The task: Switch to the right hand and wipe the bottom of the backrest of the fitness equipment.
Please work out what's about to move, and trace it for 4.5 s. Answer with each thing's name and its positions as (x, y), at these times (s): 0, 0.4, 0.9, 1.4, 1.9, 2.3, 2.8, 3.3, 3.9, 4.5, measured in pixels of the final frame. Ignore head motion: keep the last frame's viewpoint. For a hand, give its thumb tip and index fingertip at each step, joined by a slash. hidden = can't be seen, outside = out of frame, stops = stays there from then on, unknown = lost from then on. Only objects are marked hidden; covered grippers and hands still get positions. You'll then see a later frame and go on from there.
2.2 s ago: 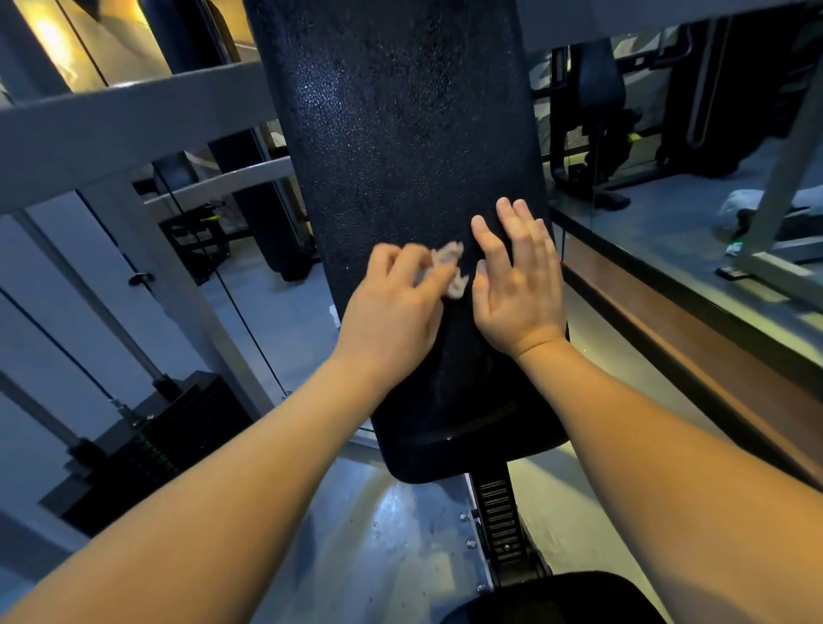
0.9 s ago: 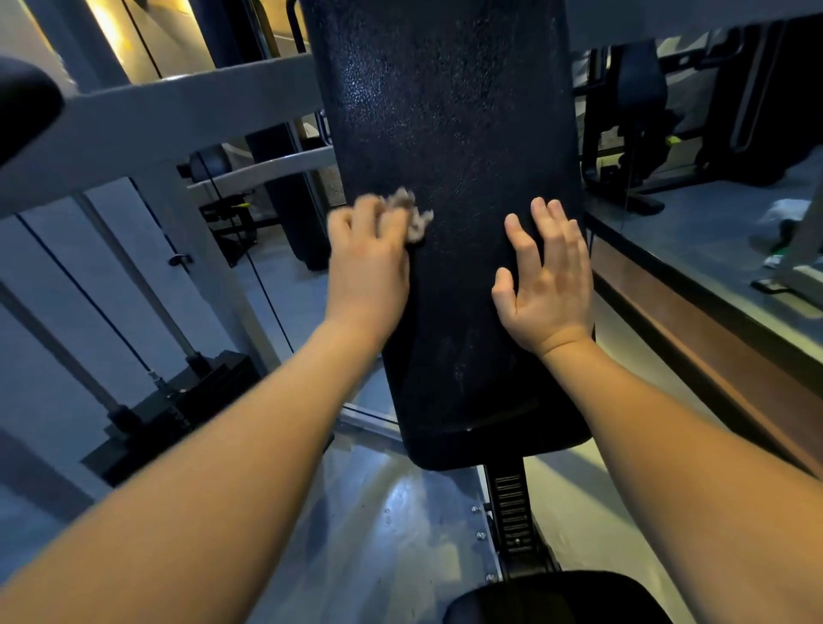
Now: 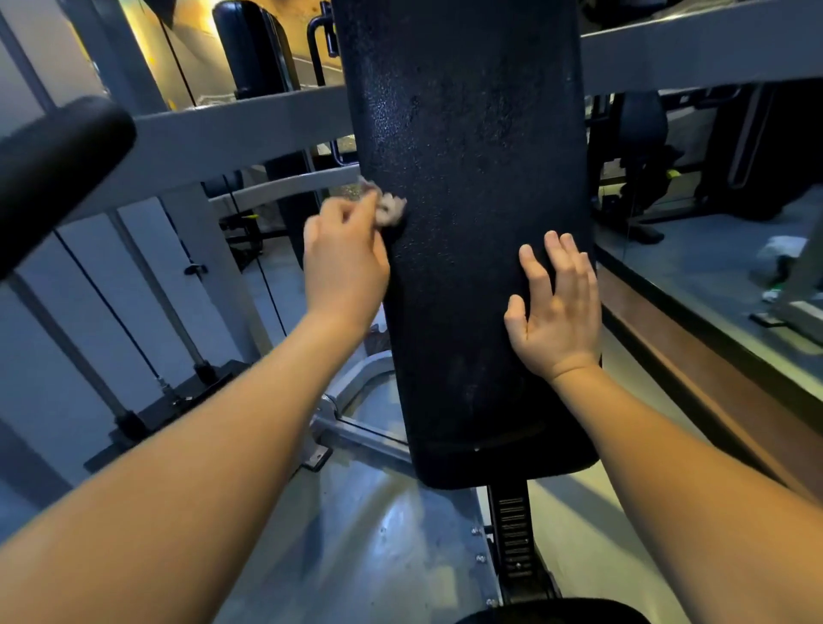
small crumpled grey cloth: (383, 206) (387, 208) (379, 200) (362, 158) (366, 221) (376, 279) (386, 254) (387, 277) (390, 354) (405, 414)
left hand: (367, 227)/(373, 194) (400, 223)/(395, 213) (378, 210)/(368, 188) (366, 158)/(352, 153) (363, 199)/(369, 195) (375, 273)/(376, 264) (388, 268)/(378, 249) (387, 275)/(378, 256) (388, 340)/(394, 330) (396, 408)/(396, 381)

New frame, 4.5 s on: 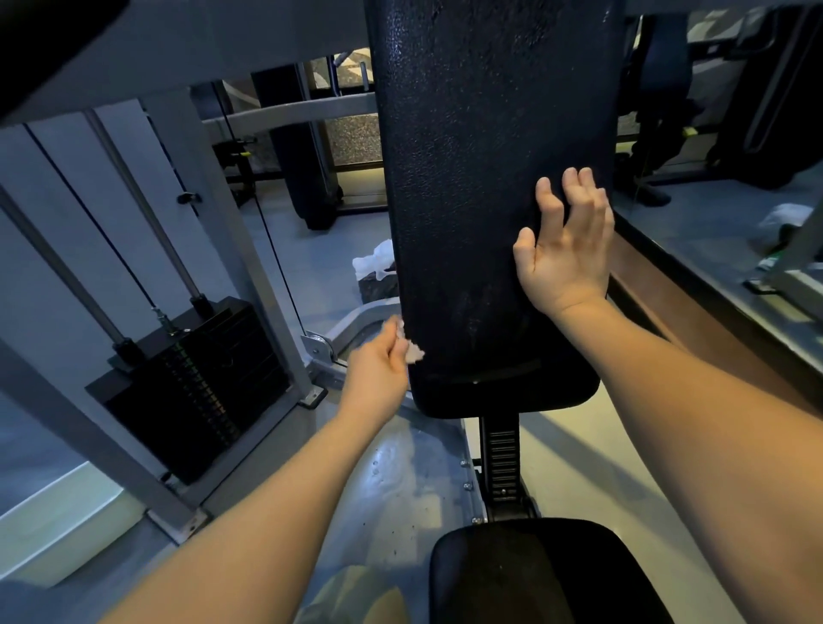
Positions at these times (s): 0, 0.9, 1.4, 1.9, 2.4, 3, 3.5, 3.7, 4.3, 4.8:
small crumpled grey cloth: (408, 346) (426, 248) (480, 268) (470, 280) (492, 361) (537, 338) (541, 268) (541, 267) (536, 271) (527, 278)
left hand: (399, 339)/(399, 314) (405, 290)/(434, 258) (458, 309)/(496, 270) (449, 320)/(492, 288) (482, 358)/(472, 325) (505, 302)/(516, 319) (457, 309)/(483, 245) stops
right hand: (529, 230)/(553, 179) (529, 241)/(555, 186) (543, 307)/(570, 259) (544, 306)/(568, 258) (544, 324)/(543, 297) (545, 331)/(536, 319) (544, 320)/(540, 260) (562, 278)/(542, 257) (555, 279)/(541, 264) (560, 288)/(554, 285)

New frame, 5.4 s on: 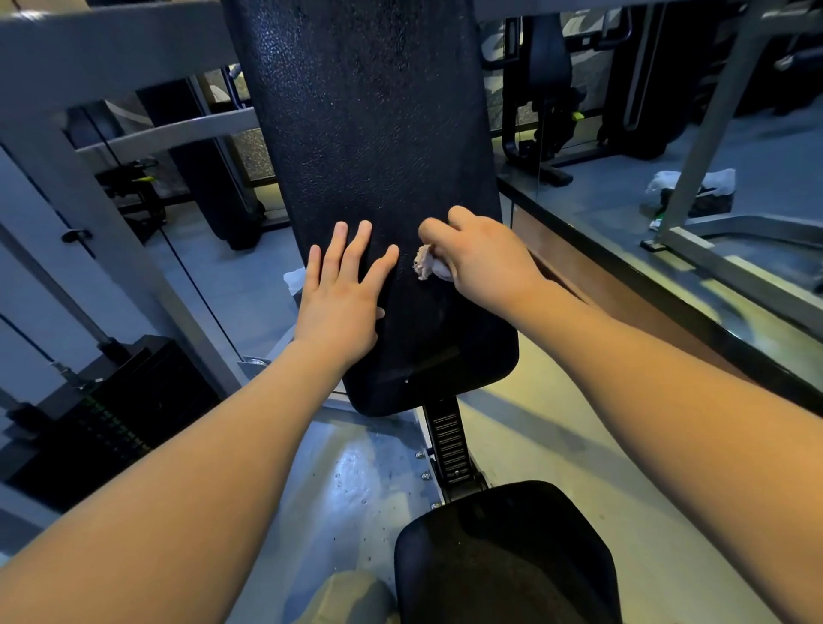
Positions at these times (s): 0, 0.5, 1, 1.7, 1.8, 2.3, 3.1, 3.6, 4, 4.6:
small crumpled grey cloth: (428, 262) (423, 265) (439, 207) (448, 226) (439, 271) (483, 243) (480, 210) (515, 303) (514, 294) (524, 357)
left hand: (377, 306)/(389, 240) (376, 307)/(389, 241) (376, 306)/(388, 240) (375, 308)/(389, 242) (375, 308)/(389, 243) (430, 306)/(446, 221) (425, 306)/(445, 226) stops
right hand: (439, 257)/(435, 240) (435, 269)/(432, 252) (458, 208)/(453, 193) (471, 240)/(460, 218) (463, 291)/(449, 266) (507, 253)/(488, 235) (511, 229)/(488, 213) (532, 321)/(511, 304) (514, 264)/(499, 291) (521, 334)/(517, 358)

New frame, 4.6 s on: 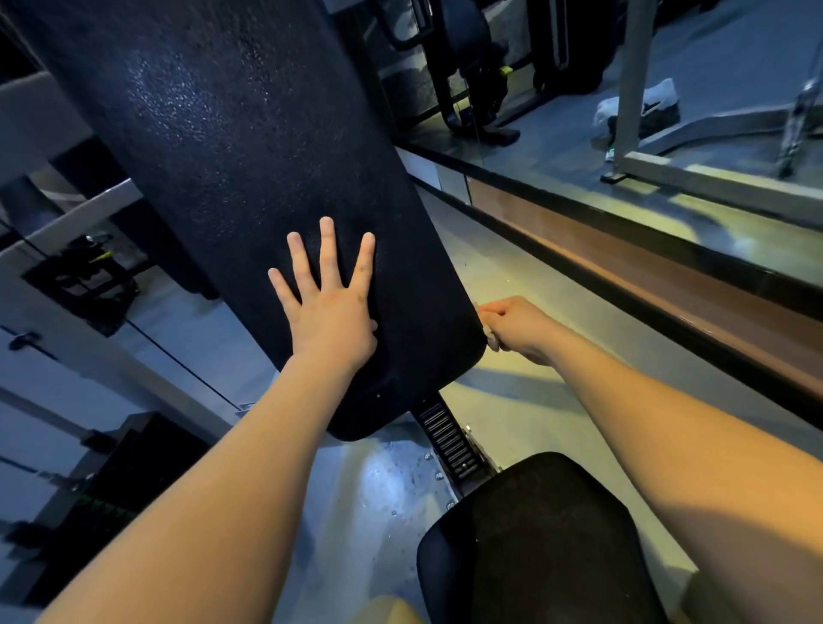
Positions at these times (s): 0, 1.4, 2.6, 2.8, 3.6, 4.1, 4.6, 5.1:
small crumpled grey cloth: (490, 336) (376, 367) (366, 426) (341, 335) (343, 434) (325, 393) (310, 365) (213, 236)
left hand: (371, 320)/(362, 232) (312, 393)/(284, 319) (298, 394)/(282, 321) (296, 394)/(278, 320) (279, 394)/(262, 319) (250, 407)/(260, 320) (255, 379)/(227, 316) (301, 379)/(231, 314)
right hand: (482, 313)/(482, 340) (404, 386)/(387, 368) (409, 455)/(380, 436) (377, 355)/(351, 334) (387, 458)/(351, 435) (364, 396)/(328, 385) (344, 373)/(312, 356) (246, 239)/(217, 225)

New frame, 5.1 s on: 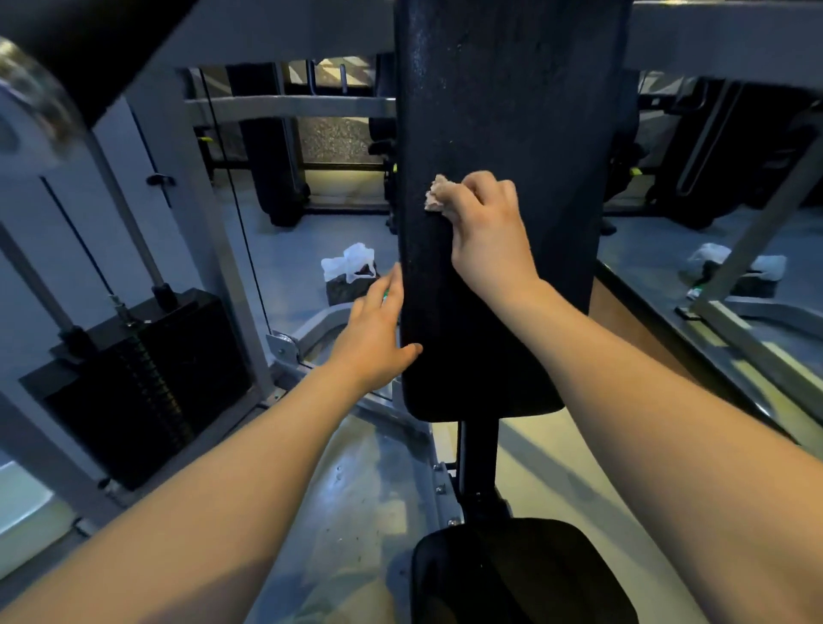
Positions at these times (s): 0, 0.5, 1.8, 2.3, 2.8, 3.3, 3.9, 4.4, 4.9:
small crumpled grey cloth: (437, 194) (455, 166) (397, 338) (395, 282) (393, 212) (388, 317) (385, 317) (390, 384) (398, 387)
left hand: (422, 345)/(400, 262) (419, 346)/(397, 262) (363, 342)/(369, 341) (395, 292)/(389, 289) (407, 218)/(395, 195) (390, 321)/(399, 313) (389, 322)/(399, 320) (378, 398)/(394, 397) (388, 413)/(408, 412)
right hand: (461, 211)/(446, 188) (480, 186)/(461, 169) (421, 351)/(400, 336) (454, 284)/(448, 263) (464, 293)/(462, 252) (463, 294)/(463, 250) (460, 304)/(463, 254) (479, 367)/(479, 318) (481, 384)/(477, 322)

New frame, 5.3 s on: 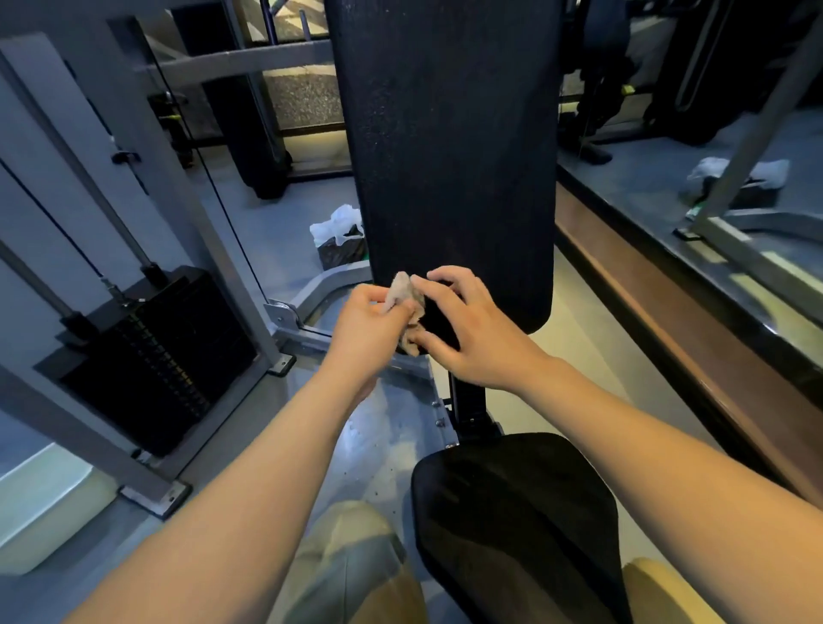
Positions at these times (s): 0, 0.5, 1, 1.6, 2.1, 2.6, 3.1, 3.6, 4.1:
small crumpled grey cloth: (406, 306) (445, 232) (411, 295) (455, 262) (458, 247) (457, 364) (485, 351) (414, 365) (459, 281)
left hand: (414, 298)/(413, 300) (377, 269)/(383, 276) (372, 292)/(395, 245) (405, 271)/(393, 265) (395, 277)/(385, 262) (392, 291)/(378, 248) (403, 301)/(361, 243) (401, 302)/(361, 243) (390, 301)/(367, 240)
right hand: (422, 334)/(418, 279) (463, 239)/(454, 205) (433, 300)/(424, 281) (475, 266)/(468, 251) (476, 251)/(470, 235) (473, 374)/(465, 360) (493, 354)/(488, 349) (418, 369)/(416, 368) (474, 295)/(471, 284)

